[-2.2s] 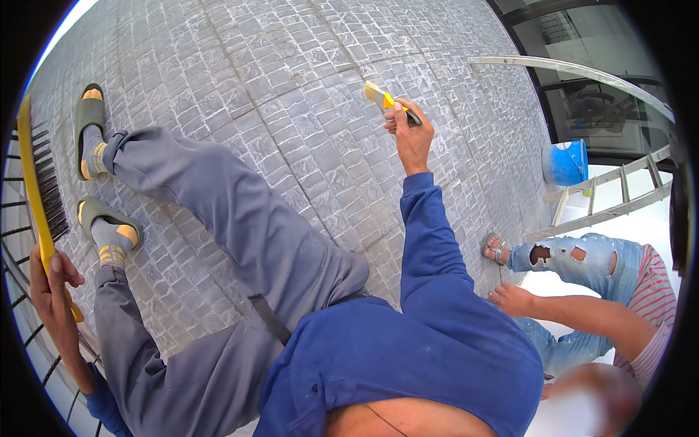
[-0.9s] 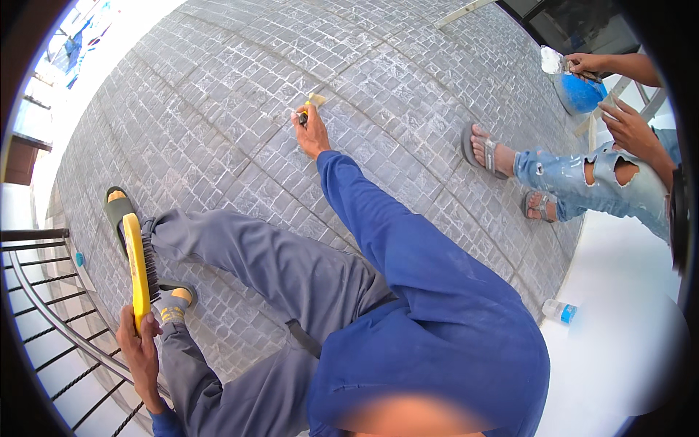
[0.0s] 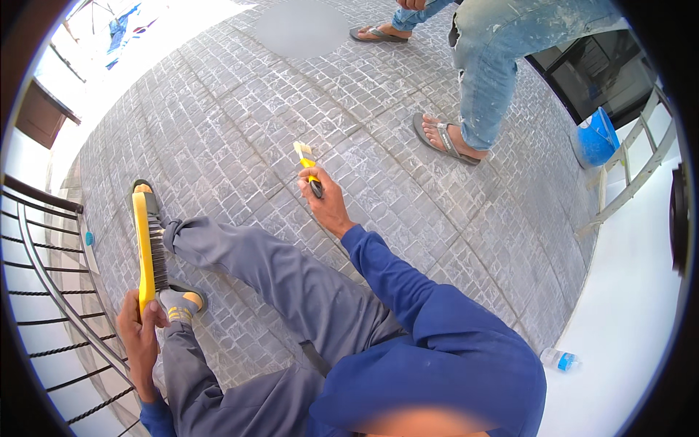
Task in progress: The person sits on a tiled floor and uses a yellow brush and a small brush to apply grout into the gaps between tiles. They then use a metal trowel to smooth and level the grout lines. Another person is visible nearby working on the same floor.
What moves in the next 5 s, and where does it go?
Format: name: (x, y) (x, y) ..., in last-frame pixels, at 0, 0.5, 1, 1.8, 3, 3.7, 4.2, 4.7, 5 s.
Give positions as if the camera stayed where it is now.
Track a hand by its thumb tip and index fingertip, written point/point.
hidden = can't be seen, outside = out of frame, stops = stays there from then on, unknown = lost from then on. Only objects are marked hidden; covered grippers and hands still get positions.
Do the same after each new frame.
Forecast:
yellow wire brush: (145, 255) (129, 249) (186, 253) (186, 258) (338, 218) (404, 230) (309, 224) (215, 235) (132, 240)
small yellow-handled paintbrush: (309, 168) (194, 247) (176, 251) (169, 244) (107, 252) (108, 258) (106, 247) (167, 257) (136, 235)
left hand: (149, 298)/(152, 303) (126, 258)/(145, 267) (183, 269)/(196, 280) (201, 275)/(212, 283) (126, 267)/(146, 276) (116, 273)/(136, 282) (119, 277)/(140, 271) (162, 289)/(184, 282) (154, 287)/(162, 270)
right hand: (297, 185)/(299, 175) (232, 300)/(192, 264) (186, 254)/(186, 282) (180, 272)/(180, 272) (347, 237)/(346, 218) (398, 244)/(399, 232) (307, 247)/(295, 236) (213, 278)/(214, 249) (157, 295)/(159, 261)

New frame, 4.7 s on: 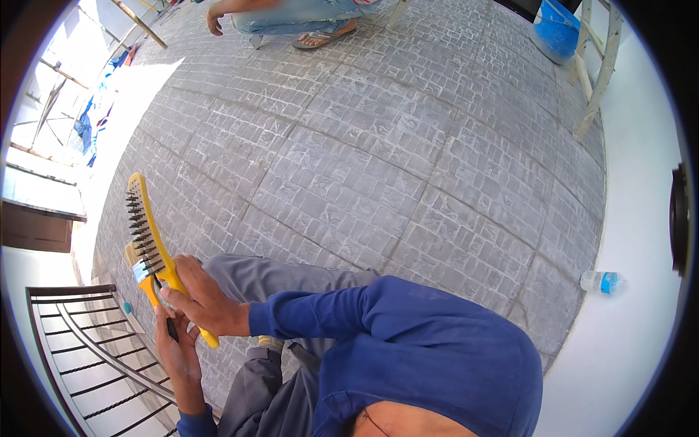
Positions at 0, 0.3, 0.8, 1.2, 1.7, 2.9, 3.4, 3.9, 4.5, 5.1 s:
yellow wire brush: (164, 264) (129, 286) (128, 327) (138, 303) (135, 296) (232, 185) (252, 150) (261, 85) (341, 103) (364, 133)
small yellow-handled paintbrush: (151, 290) (136, 284) (127, 319) (127, 312) (126, 301) hidden (246, 130) (257, 74) (331, 91) (365, 108)
left hand: (152, 311)/(167, 304) (156, 315)/(162, 302) (143, 336)/(149, 330) (141, 316)/(155, 314) (134, 314)/(151, 314) (221, 200)/(233, 212) (224, 153)/(232, 166) (249, 85)/(253, 97) (330, 100)/(331, 114) (359, 127)/(354, 138)
right hand: (169, 292)/(169, 274) (146, 315)/(144, 293) (233, 294)/(232, 278) (203, 290)/(194, 274) (209, 247)/(201, 233) (444, 248)/(462, 235) (445, 252)/(463, 237) (451, 252)/(468, 238) (453, 215)/(471, 211) (359, 133)/(353, 135)

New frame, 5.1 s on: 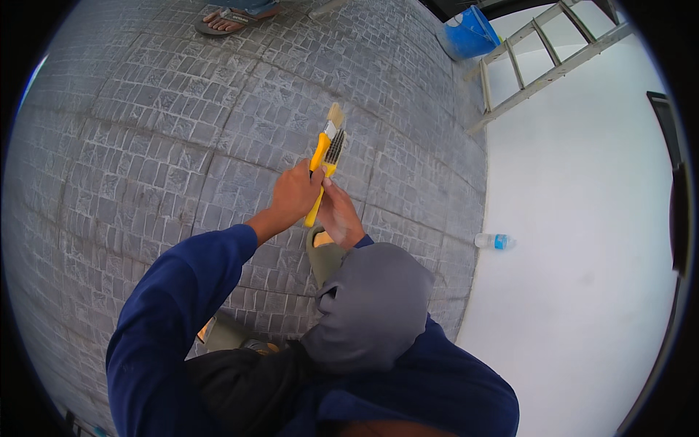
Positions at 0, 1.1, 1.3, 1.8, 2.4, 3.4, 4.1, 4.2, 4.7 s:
yellow wire brush: (327, 175) (414, 268) stops
small yellow-handled paintbrush: (324, 142) (311, 173) (149, 147) (389, 145) (207, 86) (313, 141) (300, 89) (321, 97) (216, 74)
left hand: (323, 169)/(307, 175) (302, 180)/(288, 189) (151, 156)/(149, 179) (381, 146)/(369, 146) (212, 100)/(209, 110) (303, 150)/(292, 150) (291, 97)/(278, 97) (315, 102)/(303, 103) (215, 87)/(202, 95)
right hand: (327, 178)/(311, 174) (407, 265)/(408, 270) stops

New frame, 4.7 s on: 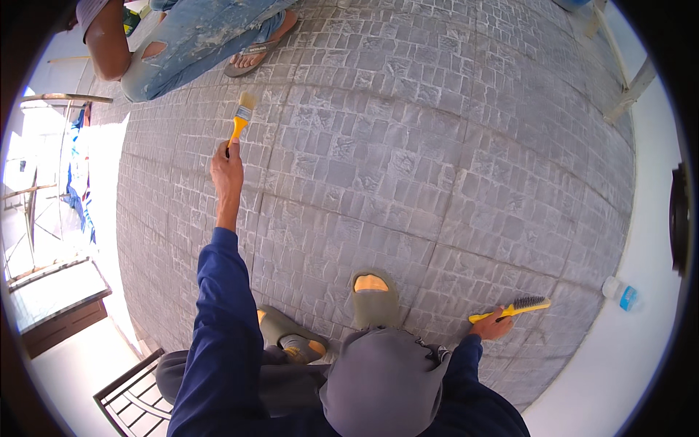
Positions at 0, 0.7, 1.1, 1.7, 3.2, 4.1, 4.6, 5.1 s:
yellow wire brush: (509, 311) (512, 311) (513, 310) (511, 311) (456, 198) (210, 279) (211, 335) (300, 398)
small yellow-handled paintbrush: (239, 125) (189, 171) (345, 222) (324, 181) (265, 283) (200, 291) (215, 330) (294, 397)
left hand: (239, 140)/(237, 145) (189, 190)/(191, 193) (322, 231)/(318, 224) (301, 198)/(297, 201) (249, 300)/(257, 310) (216, 306)/(229, 292) (229, 335)/(232, 326) (301, 394)/(309, 393)
right hand: (503, 306)/(504, 314) (507, 305)/(506, 316) (508, 305)/(508, 315) (505, 306)/(508, 314) (442, 220)/(458, 210) (231, 282)/(238, 273) (237, 319)/(224, 306) (231, 290)/(226, 278)

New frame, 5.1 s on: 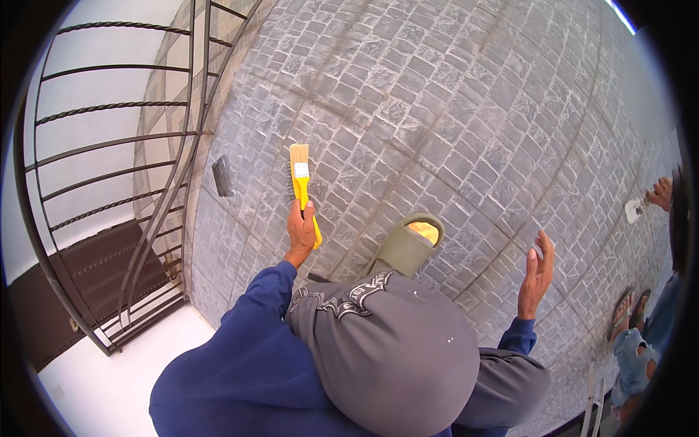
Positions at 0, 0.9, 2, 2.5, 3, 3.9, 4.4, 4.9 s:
flat rectangular metal trowel: (223, 176) (221, 175) (229, 167) (223, 151) (419, 79) (493, 420) (471, 408) (476, 392)
left hand: (309, 201)/(308, 205) (235, 186)/(220, 193) (230, 160)/(228, 168) (214, 162)/(211, 149) (429, 79)/(417, 64) (509, 354)/(519, 358) (496, 359)/(504, 361) (489, 354)/(498, 357)
right hand: (534, 251)/(542, 233) (549, 253)/(554, 240) (552, 252)/(555, 240) (548, 249)/(553, 238) (513, 242)/(551, 220) (484, 399)/(484, 388) (458, 390)/(459, 382) (468, 381)/(460, 374)

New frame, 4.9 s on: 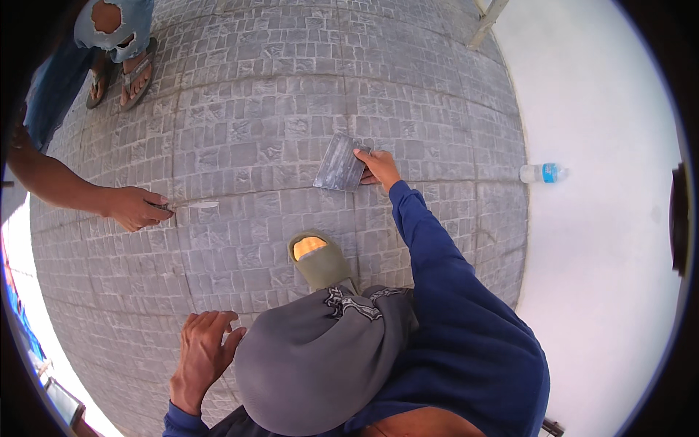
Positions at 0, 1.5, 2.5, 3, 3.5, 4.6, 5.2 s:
flat rectangular metal trowel: (342, 164) (357, 86) (371, 130) (362, 99) (366, 126) (384, 211) (366, 98)
left hand: (240, 335)/(234, 324) (238, 329)/(231, 318) (233, 356)/(232, 339) (236, 353)/(232, 332) (233, 349)/(233, 330) (229, 361)/(231, 341) (240, 360)/(232, 339)
right hand: (357, 151)/(360, 162) (350, 78)/(359, 65) (363, 121)/(377, 111) (352, 90)/(363, 78) (362, 118)/(370, 107) (375, 196)/(387, 185) (361, 89)/(371, 79)

